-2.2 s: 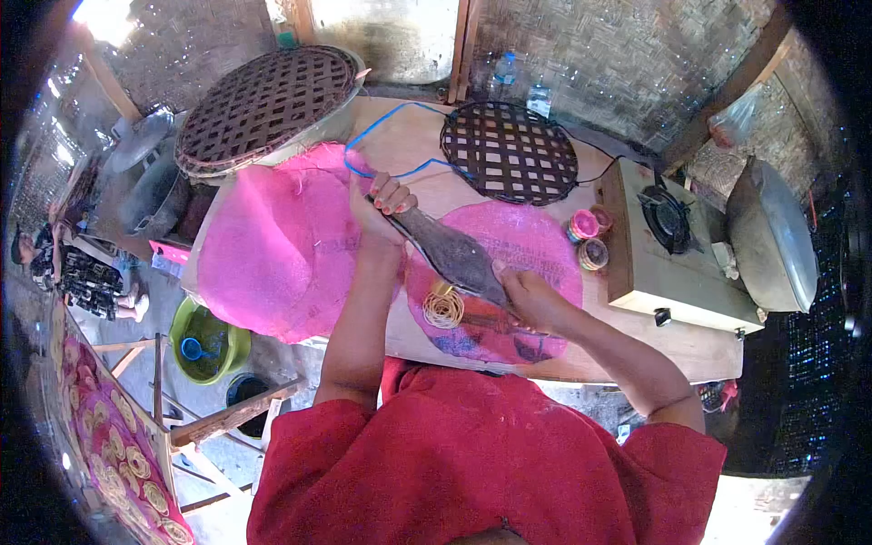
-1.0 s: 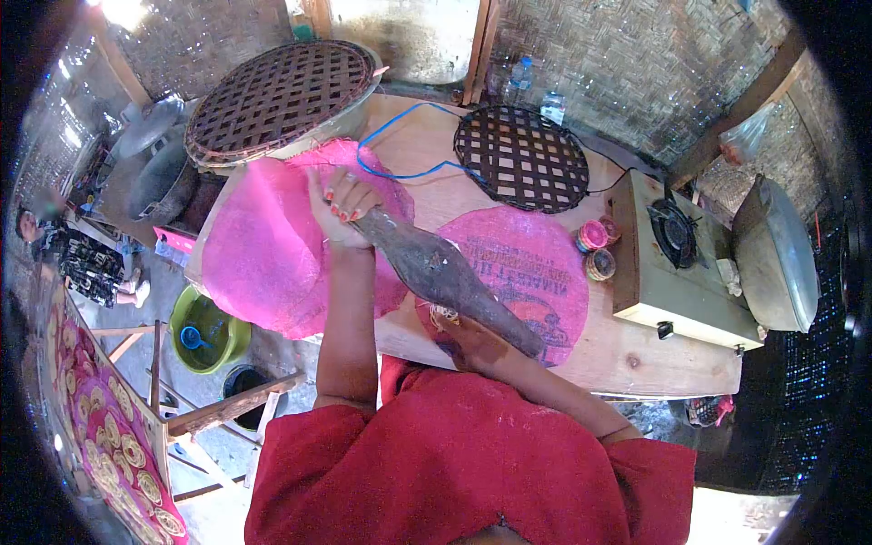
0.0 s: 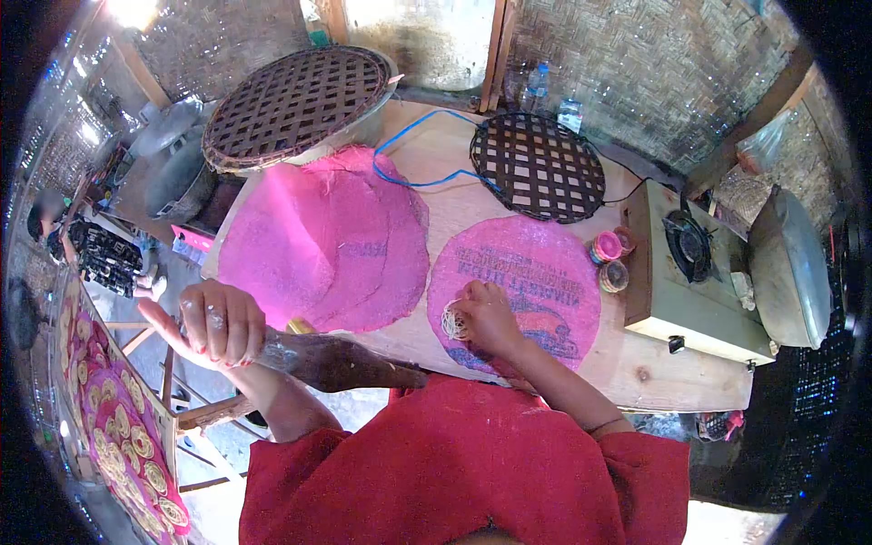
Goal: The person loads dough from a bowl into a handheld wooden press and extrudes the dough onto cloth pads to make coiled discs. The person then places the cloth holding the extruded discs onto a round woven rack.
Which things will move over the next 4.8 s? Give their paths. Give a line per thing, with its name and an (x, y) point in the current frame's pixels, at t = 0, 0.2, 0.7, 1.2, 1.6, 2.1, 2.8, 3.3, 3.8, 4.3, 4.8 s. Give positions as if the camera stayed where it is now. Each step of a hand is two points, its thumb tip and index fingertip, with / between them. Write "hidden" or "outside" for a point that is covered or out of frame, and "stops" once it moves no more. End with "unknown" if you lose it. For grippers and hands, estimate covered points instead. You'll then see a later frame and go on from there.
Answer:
wooden press half with white plunger: (327, 362) (345, 358) (455, 269) (579, 306) (663, 260) (329, 152) (203, 240) (228, 218) (235, 215) (249, 228) (237, 228)
wooden press half with brass barrel: hidden hidden (443, 296) (534, 319) (481, 225) (145, 234) (127, 244) (154, 197) (167, 192) (195, 223) (189, 248)
brown rimmed woven bamboo tray: (298, 106) (298, 106) (298, 106) (298, 106) (298, 106) (298, 106) (291, 97) (630, 143) (690, 255) stops
left hand: (134, 301)/(197, 350) (149, 276)/(207, 333) (452, 302)/(448, 271) (521, 325)/(529, 309) (506, 254)/(513, 235) (171, 218)/(177, 187) (147, 232)/(150, 227) (175, 189)/(180, 193) (195, 187)/(193, 187) (216, 221)/(202, 210) (212, 223)/(205, 219)
right hand: (465, 319)/(456, 308) (468, 314)/(464, 304) (512, 315)/(509, 305) (583, 333)/(580, 241) (687, 136)/(699, 109) (478, 117)/(443, 117) (313, 96)/(311, 93) (652, 229)/(664, 215) (692, 305)/(689, 298) (538, 115)/(549, 118) (343, 114)/(349, 111)

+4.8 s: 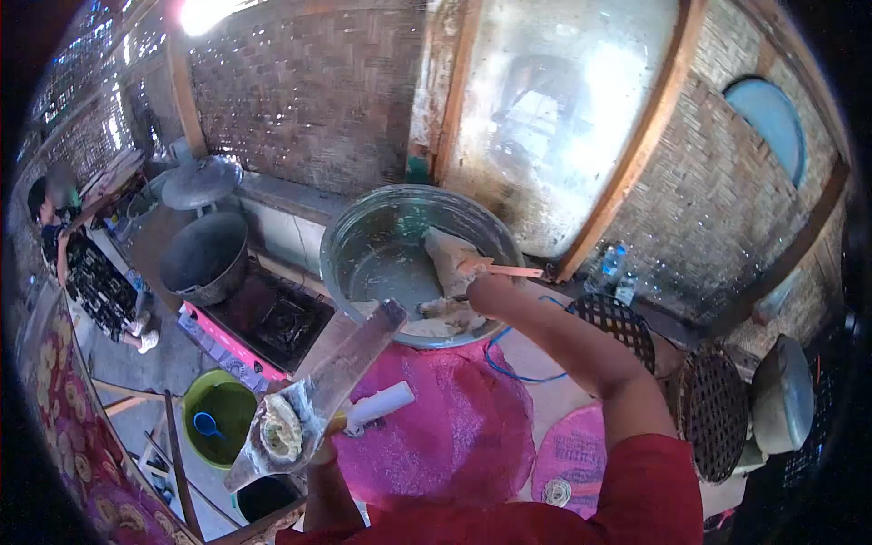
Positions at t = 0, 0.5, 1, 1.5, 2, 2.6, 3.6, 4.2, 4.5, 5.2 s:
wooden press half with white plunger: (354, 420) (377, 407) (314, 367) (262, 352) (274, 296) (290, 275) (314, 273) (309, 266) (334, 250) (311, 254)
wooden press half with brass barrel: (282, 428) (301, 430) (252, 351) (369, 270) (399, 222) (436, 243) (430, 170) (417, 178) (468, 216) (417, 163)
wooden-handled dough knife: hidden hidden hidden (508, 272) (569, 226) (575, 256) (570, 224) (584, 195) (547, 215) (495, 244)
left hand: (316, 407)/(301, 394) (325, 403)/(308, 393) (297, 345)/(259, 318) (375, 284)/(359, 256) (398, 241)/(394, 216) (442, 245)/(431, 222) (449, 183)/(440, 158) (450, 195)/(441, 176) (483, 225)/(475, 197) (440, 175)/(432, 148)
right hand: (478, 305)/(482, 300) (445, 260)/(448, 261) (478, 278)/(481, 272) (550, 286)/(544, 283) (627, 261)/(613, 235) (622, 267)/(601, 241) (627, 257)/(611, 230) (629, 238)/(608, 211) (582, 239)/(562, 223) (538, 283)/(529, 253)

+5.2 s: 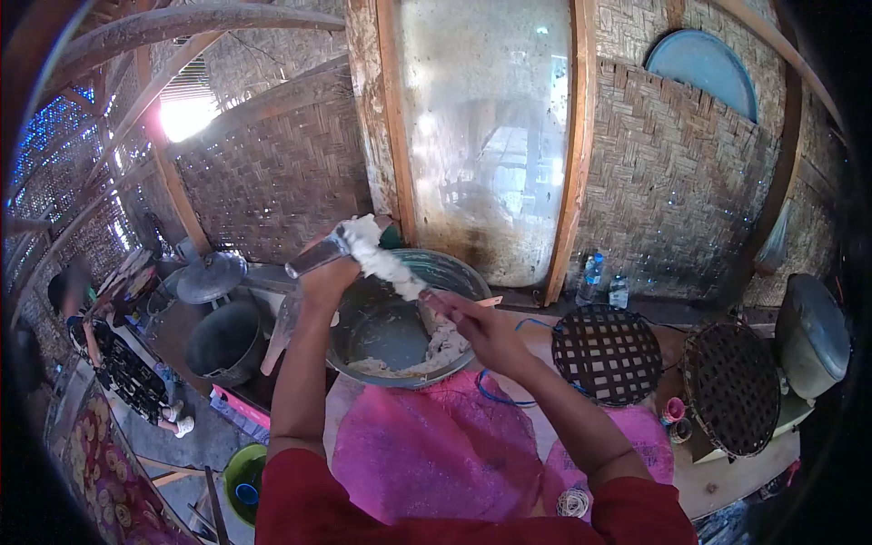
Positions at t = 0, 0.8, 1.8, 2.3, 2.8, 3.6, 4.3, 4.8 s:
wooden press half with white plunger: (286, 322) (298, 338) (619, 453) (619, 480) (608, 451) (613, 446) (603, 439) (621, 413)
wooden press half with brass barrel: (349, 240) (266, 242) (560, 465) (590, 473) (585, 461) (590, 456) (583, 451) (605, 429)
wooden-handled dough knife: (416, 289) (441, 344) (469, 336) stops
left hand: (367, 245)/(358, 225) (297, 262)/(294, 242) (571, 495)/(581, 474) (579, 426)/(557, 360) (600, 388)/(571, 381) (604, 372)/(574, 365) (585, 372)/(558, 369) (603, 355)/(594, 361)
right hand: (458, 311)/(446, 289) (440, 338)/(442, 315) (620, 490)/(646, 440) (620, 543)/(608, 517) (618, 484)/(603, 494) (623, 483)/(612, 496) (620, 475)/(608, 487) (640, 431)/(625, 454)

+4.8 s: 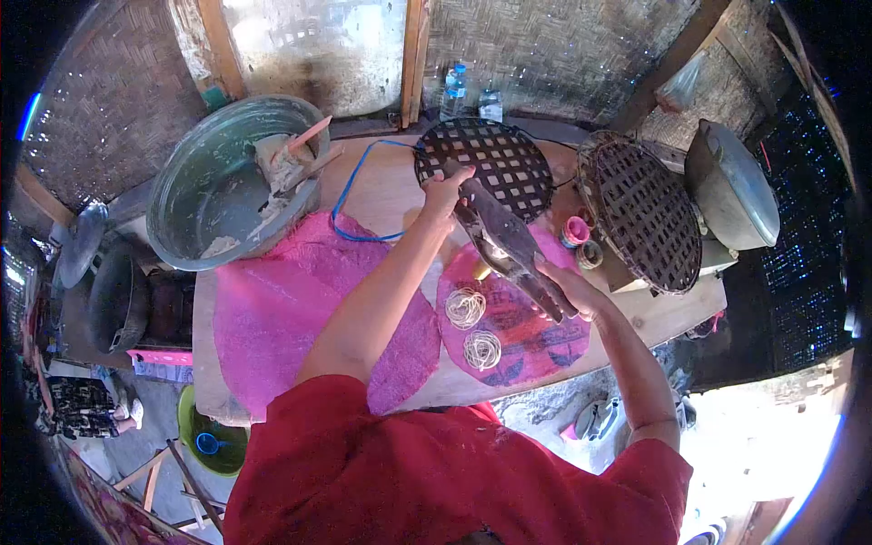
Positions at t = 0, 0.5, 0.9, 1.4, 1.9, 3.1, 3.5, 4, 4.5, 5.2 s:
wooden press half with white plunger: (510, 233) (521, 218) (517, 226) (512, 205) (576, 210) (590, 328) (579, 323) (579, 326) (562, 320) (543, 284)
wooden press half with brass barrel: (493, 255) (505, 236) (499, 244) (489, 217) (544, 212) (560, 335) (554, 332) (557, 335) (544, 328) (525, 299)
left hand: (473, 164)/(462, 173) (476, 147)/(452, 152) (472, 161)/(448, 161) (458, 116)/(442, 113) (485, 261)/(499, 208) (532, 217)/(568, 241) (522, 214)/(549, 239) (522, 214)/(546, 238) (516, 215)/(537, 239) (464, 181)/(482, 200)
right hand: (539, 256)/(528, 285) (550, 247)/(545, 269) (548, 251)/(545, 279) (549, 243)/(521, 252) (594, 263)/(526, 273) (622, 363)/(573, 391) (610, 352)/(580, 387) (612, 358)/(587, 395) (591, 353)/(570, 381) (578, 303)/(567, 344)

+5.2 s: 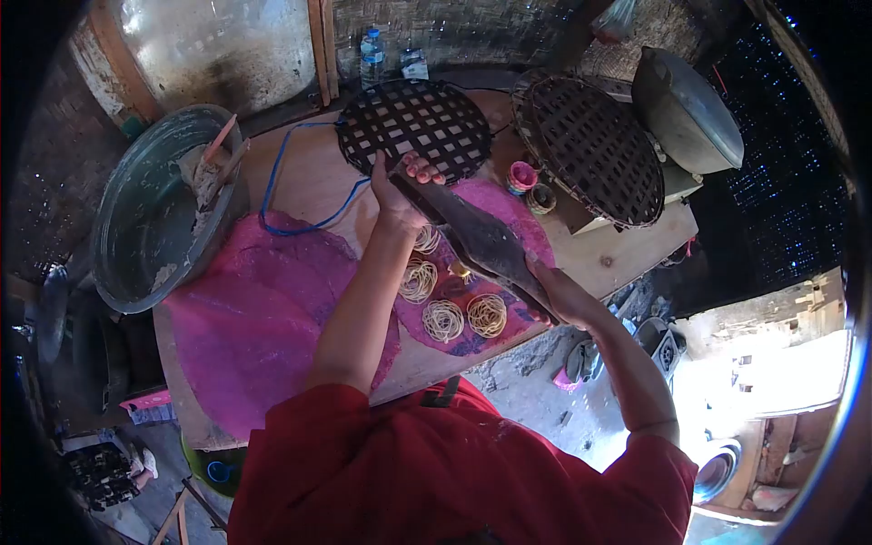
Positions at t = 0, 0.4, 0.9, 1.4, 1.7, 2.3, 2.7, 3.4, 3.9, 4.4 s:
wooden press half with white plunger: (488, 243) (485, 241) (465, 246) (432, 248) (384, 340) (333, 212) hidden (59, 388) (51, 375) (46, 349)
wooden press half with brass barrel: (470, 262) (467, 259) (453, 263) (392, 285) (418, 374) (188, 322) hidden (58, 282) (71, 258) (62, 212)
wooden-handled dough knife: (223, 174) (223, 174) (223, 174) (223, 174) (223, 174) (223, 174) (208, 203) (195, 139) (169, 151) (128, 147)
left hand: (381, 147)/(403, 163) (379, 150)/(399, 167) (374, 160)/(390, 181) (464, 305)/(470, 264) (441, 369)/(446, 339) (215, 332)/(201, 302) unknown
right hand: (531, 256)/(528, 302) (532, 255)/(536, 302) (509, 256)/(510, 294) (542, 247)/(533, 282) (403, 282)/(394, 268) (291, 15)/outside (175, 189)/(175, 170) (136, 165)/(147, 179) (106, 210)/(75, 203) (78, 166)/(59, 167)

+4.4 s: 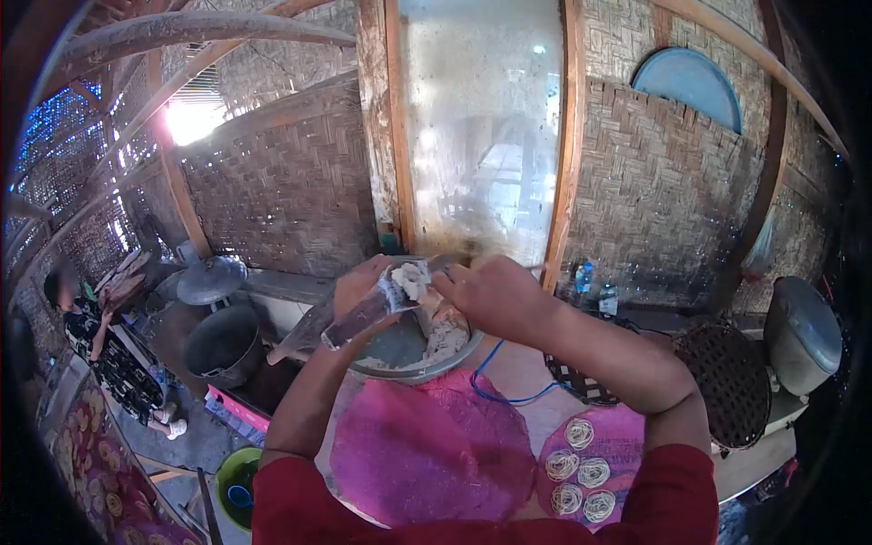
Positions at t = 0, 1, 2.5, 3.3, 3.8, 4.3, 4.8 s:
wooden press half with white plunger: (311, 331) (295, 325) (407, 437) (670, 413) (660, 449) (647, 402) (645, 397)
wooden press half with brass barrel: (402, 286) (359, 240) (320, 340) (597, 450) (630, 474) (629, 416) (633, 410)
wooden-handled dough knife: (439, 279) (432, 286) (451, 334) stops
left hand: (408, 295)/(399, 266) (371, 247)/(358, 231) (324, 337)/(329, 339) (612, 469)/(614, 456) (638, 457)/(650, 429) (596, 339)/(615, 349) (584, 334)/(603, 346)
right hand: (470, 291)/(452, 277) (457, 299)/(443, 282) (427, 388)/(381, 419) (663, 456)/(683, 394) (680, 476)/(638, 500) (670, 411)/(650, 432) (669, 406)/(656, 434)

